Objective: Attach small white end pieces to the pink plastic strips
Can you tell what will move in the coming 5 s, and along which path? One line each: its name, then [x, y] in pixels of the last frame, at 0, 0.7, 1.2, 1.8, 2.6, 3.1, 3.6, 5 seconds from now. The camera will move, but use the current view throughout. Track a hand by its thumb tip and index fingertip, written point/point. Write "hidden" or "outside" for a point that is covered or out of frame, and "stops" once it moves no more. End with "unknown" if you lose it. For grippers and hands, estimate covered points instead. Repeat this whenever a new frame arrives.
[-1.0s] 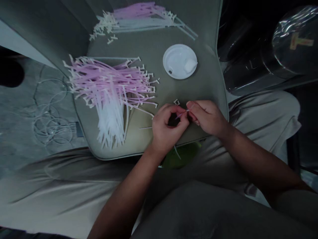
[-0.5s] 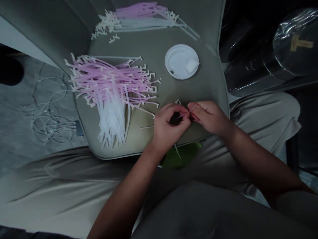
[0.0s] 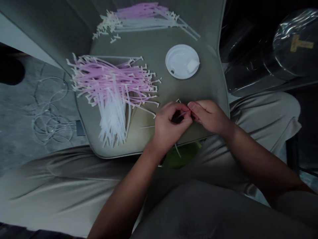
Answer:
right hand: [188, 102]/[196, 118] [187, 101]/[194, 118] [187, 102]/[194, 119] [189, 99]/[196, 118] [188, 103]/[197, 118] [188, 99]/[198, 117] [189, 99]/[196, 116] [191, 97]/[196, 115]

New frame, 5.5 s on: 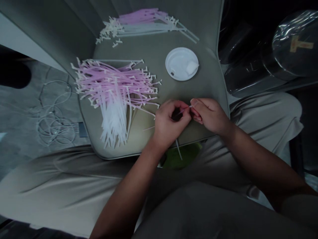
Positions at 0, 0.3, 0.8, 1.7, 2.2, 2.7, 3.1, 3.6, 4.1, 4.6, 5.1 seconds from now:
small white end piece: [191, 106] [191, 107] [195, 111] [202, 118] stops
small white end piece: hidden hidden hidden hidden hidden hidden [178, 105] [152, 108] [123, 136] [135, 141] [136, 140]
left hand: [187, 110]/[187, 111] [188, 110]/[188, 111] [188, 110]/[189, 112] [199, 117]/[199, 112] [161, 111]/[162, 103] [178, 117]/[178, 110] [176, 109]/[174, 107] [152, 115]/[153, 108] [122, 139]/[126, 131] [132, 146]/[137, 141] [132, 145]/[138, 139]
right hand: [190, 98]/[197, 115] [190, 99]/[197, 116] [189, 101]/[196, 117] [212, 90]/[210, 96] [223, 93]/[223, 90] [219, 91]/[212, 95] [227, 91]/[218, 106] [212, 95]/[206, 100] [208, 95]/[206, 104] [224, 79]/[228, 73] [227, 76]/[223, 86]

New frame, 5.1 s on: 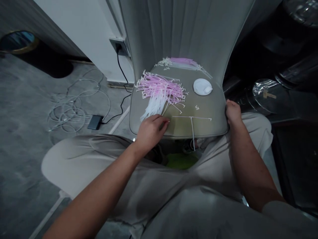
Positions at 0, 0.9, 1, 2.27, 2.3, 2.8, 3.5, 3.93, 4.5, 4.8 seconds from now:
small white end piece: [169, 121] [170, 119] [171, 119] [171, 118] [171, 118] [170, 118] [170, 116] [169, 115] [174, 116] [173, 114]
left hand: [167, 123]/[169, 122] [169, 120]/[169, 119] [169, 120]/[169, 118] [169, 119]/[170, 118] [169, 119]/[170, 118] [169, 119]/[170, 118] [168, 117]/[169, 116] [169, 116]/[169, 114] [174, 116]/[174, 118] [173, 115]/[173, 118]
right hand: [226, 99]/[223, 105] [226, 101]/[222, 103] [226, 101]/[222, 102] [228, 104]/[227, 99] [227, 104]/[227, 98] [227, 103]/[227, 97] [187, 116]/[184, 111] [178, 117]/[176, 120] [179, 117]/[177, 116] [179, 116]/[177, 114]

